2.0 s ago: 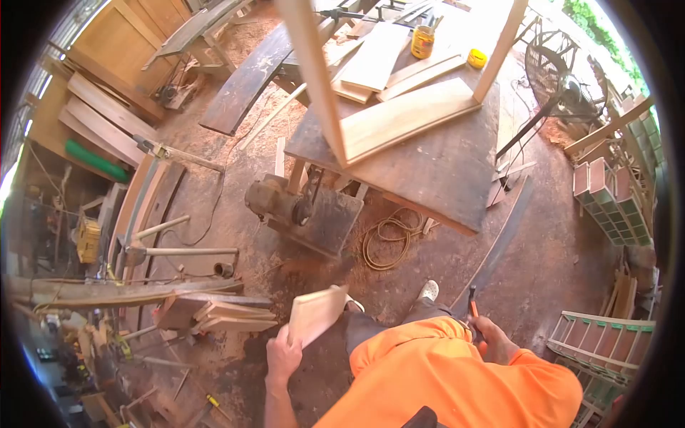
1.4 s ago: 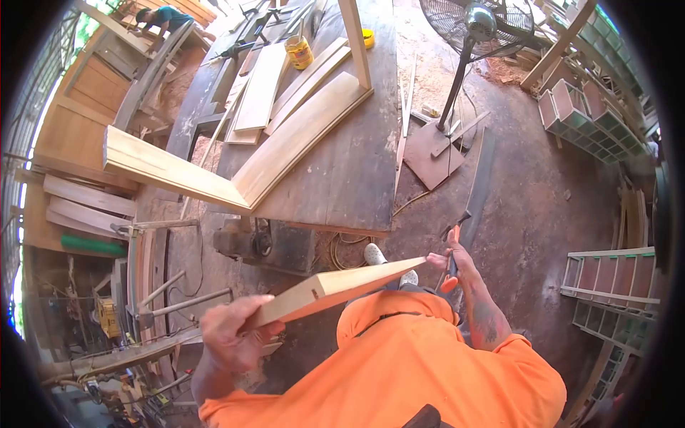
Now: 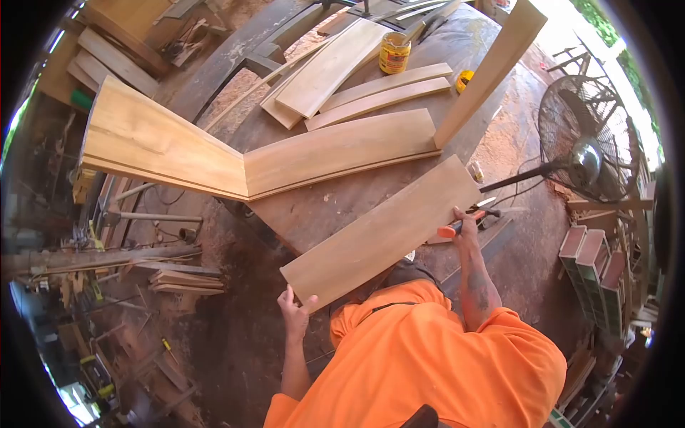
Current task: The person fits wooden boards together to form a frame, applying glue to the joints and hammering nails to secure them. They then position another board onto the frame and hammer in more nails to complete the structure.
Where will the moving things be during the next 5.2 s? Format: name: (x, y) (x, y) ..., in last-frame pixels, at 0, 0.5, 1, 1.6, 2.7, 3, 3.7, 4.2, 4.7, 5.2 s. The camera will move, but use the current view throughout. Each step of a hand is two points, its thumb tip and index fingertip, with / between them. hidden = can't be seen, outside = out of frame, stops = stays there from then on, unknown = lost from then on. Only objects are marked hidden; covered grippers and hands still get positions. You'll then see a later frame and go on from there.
wide wooden board: (382, 233) (435, 170) (441, 161) (433, 166) stops
orange-handled claw hammer: (469, 221) (502, 155) (508, 146) (521, 197) (505, 177) (434, 164) (387, 164) (387, 172) (390, 164) (490, 161)
left hand: (315, 298)/(292, 283) (390, 246)/(356, 217) (402, 238)/(367, 211) (478, 89)/(476, 85) (361, 203)/(361, 202) (356, 198)/(355, 196) (357, 195)/(355, 195) (360, 197)/(359, 197) (363, 197)/(360, 197) (420, 172)/(407, 169)
right hand: (456, 206)/(456, 203) (490, 147)/(492, 153) (495, 138)/(496, 140) (515, 208)/(514, 213) (512, 193)/(518, 191) (456, 183)/(456, 181) (408, 172)/(403, 164) (404, 180)/(408, 175) (405, 179)/(408, 173) (503, 170)/(504, 169)

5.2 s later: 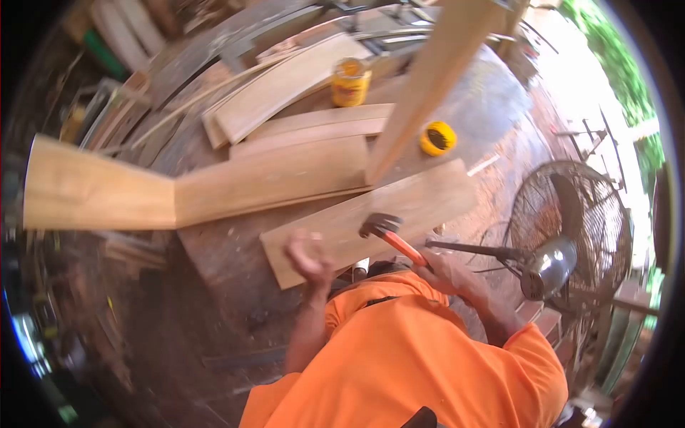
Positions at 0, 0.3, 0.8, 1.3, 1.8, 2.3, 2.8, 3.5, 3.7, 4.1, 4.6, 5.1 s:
orange-handled claw hammer: (407, 249) (491, 288) (473, 296) (387, 297) (259, 376) (227, 394) (257, 365) (273, 349) (328, 311) (498, 281) (533, 265) (511, 222)
left hand: (317, 238)/(302, 231) (447, 134)/(446, 129) (446, 129)/(445, 125) (289, 282)/(289, 278) (270, 281)/(268, 281) (276, 280)/(271, 279) (277, 281)/(272, 279) (279, 285)/(261, 283) (310, 302)/(294, 301) (444, 163)/(447, 159) (442, 134)/(438, 129) (429, 220)/(428, 215)
right hand: (417, 267)/(423, 263) (471, 312)/(474, 314) (471, 307)/(472, 308) (435, 278)/(440, 278) (353, 288)/(356, 280) (317, 297)/(320, 285) (329, 285)/(326, 277) (331, 277)/(334, 269) (389, 269)/(393, 265) (477, 294)/(473, 295) (480, 270)/(480, 270) (457, 225)/(454, 214)

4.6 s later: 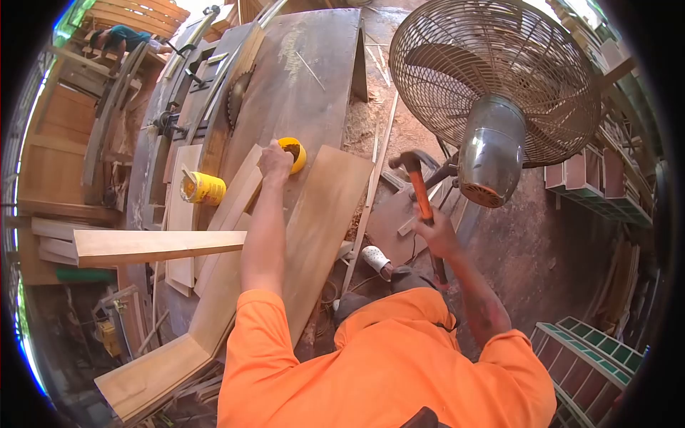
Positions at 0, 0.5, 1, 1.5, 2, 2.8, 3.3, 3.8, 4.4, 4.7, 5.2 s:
wide wooden board: (316, 230) (316, 230) (316, 230) (316, 230) (316, 230) (316, 230) (316, 230) (290, 314) (140, 333) (73, 306) (84, 296)
orange-handled claw hammer: (423, 205) (370, 187) (418, 234) (410, 255) (344, 305) (340, 289) (304, 216) (310, 216) stops
steel nail: hidden (266, 255) (307, 245) (289, 248) (199, 331) (194, 343) hidden hidden hidden hidden hidden
left hand: (280, 152)/(278, 149) (316, 240)/(315, 234) (307, 250)/(304, 253) (312, 259)/(311, 260) (318, 263)/(317, 262) (318, 261)/(315, 258) (248, 380)/(243, 379) (262, 391)/(265, 387) outside (104, 418)/(105, 407) (107, 412)/(109, 401)
right hand: (416, 223)/(420, 220) (363, 204)/(355, 196) (421, 250)/(421, 248) (410, 267)/(416, 270) (351, 309)/(354, 299) (350, 290)/(363, 292) (319, 212)/(324, 205) (326, 234)/(334, 237) (141, 247)/(161, 235) (32, 244)/(38, 220) (70, 197)/(66, 200)

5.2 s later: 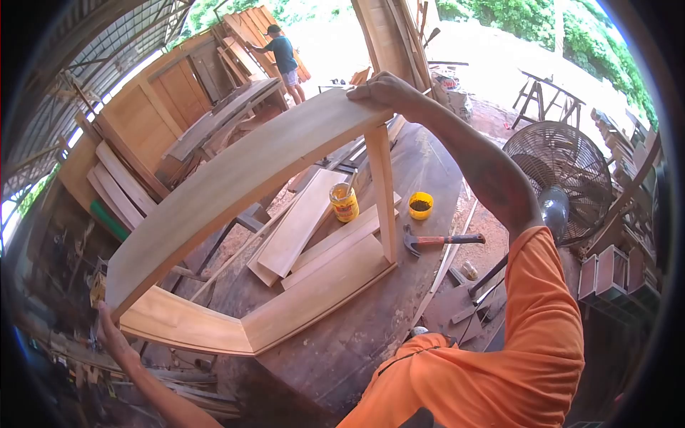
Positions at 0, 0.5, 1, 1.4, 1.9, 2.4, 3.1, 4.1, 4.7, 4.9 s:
wide wooden board: (241, 177) (243, 183) (223, 194) (236, 195) (281, 206) (289, 203) (296, 208) stops
U-shaped wooden frame: (319, 294) (319, 294) (317, 297) (318, 301) (309, 307) (333, 302) (346, 294) (343, 299) stops
left hand: (98, 304)/(107, 303) (100, 311)/(104, 310) (122, 321)/(112, 318) (118, 305)/(112, 300) (121, 311)/(108, 316) (410, 203)/(374, 197) (405, 211)/(377, 201) (409, 209)/(383, 204) stops
right hand: (363, 100)/(347, 99) (356, 106)/(347, 103) (395, 122)/(369, 130) (420, 151)/(378, 161) (413, 192)/(375, 204) (378, 136)/(363, 150) (376, 135)/(346, 124) (380, 144)/(360, 129) stops

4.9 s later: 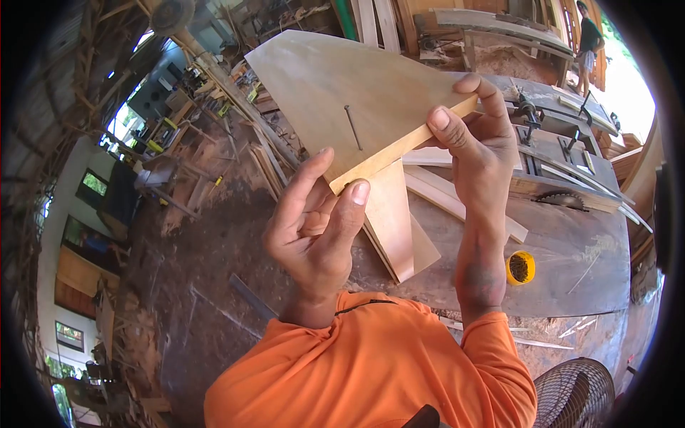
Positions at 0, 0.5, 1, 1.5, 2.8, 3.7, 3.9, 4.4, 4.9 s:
wide wooden board: (351, 98) (343, 95) (310, 90) (283, 95) (321, 86) (304, 82) (307, 85) (301, 86) (306, 89)
orange-handled claw hammer: hidden hidden hidden (484, 317) (648, 273) (506, 303) hidden hidden (558, 203)
U-shaped wooden frame: (391, 223) (388, 222) (292, 187) (267, 198) (280, 155) (267, 173) stops
left hand: (357, 191)/(324, 149) (355, 197)/(322, 158) (371, 194)/(336, 150) (357, 191)/(329, 138) (338, 127)/(351, 95) (341, 129)/(350, 104) (338, 126)/(351, 104) (333, 132)/(339, 110) (338, 129)/(342, 109)
right hand: (436, 113)/(456, 86) (435, 118)/(457, 90) (476, 114)/(477, 78) (457, 275)/(468, 264) unknown

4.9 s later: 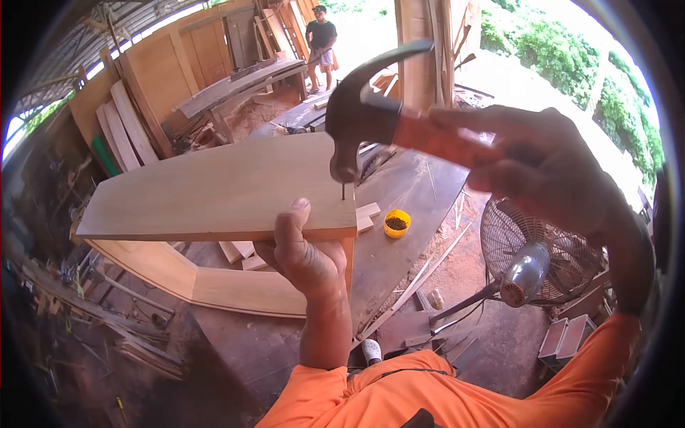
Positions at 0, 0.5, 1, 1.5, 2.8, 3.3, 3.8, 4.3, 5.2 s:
wide wooden board: (236, 193) (232, 194) (230, 194) (236, 190) (276, 174) (208, 215) (226, 210) (241, 191) (195, 199)
orange-handled claw hammer: (439, 139) (556, 65) (614, 113) (461, 82) (386, 267) stops
U-shaped wooden frame: (252, 292) (246, 295) (247, 297) (254, 300) (364, 225) (322, 246) (323, 249) (260, 283) (247, 304)
left hand: (297, 203)/(278, 192) (297, 202)/(275, 190) (294, 203)/(275, 192) (294, 202)/(277, 195) (335, 259)/(297, 220) (153, 212)/(156, 207) (172, 201)/(179, 192) (123, 271)/(133, 260) (89, 244)/(88, 241)
right hand: (483, 169)/(456, 115) (548, 103)/(530, 79) (550, 82)/(540, 64) (520, 116)/(511, 85) (351, 249)/(351, 223) (322, 272)/(315, 229) (330, 273)/(317, 239) (346, 253)/(342, 233) (387, 167)/(396, 163)

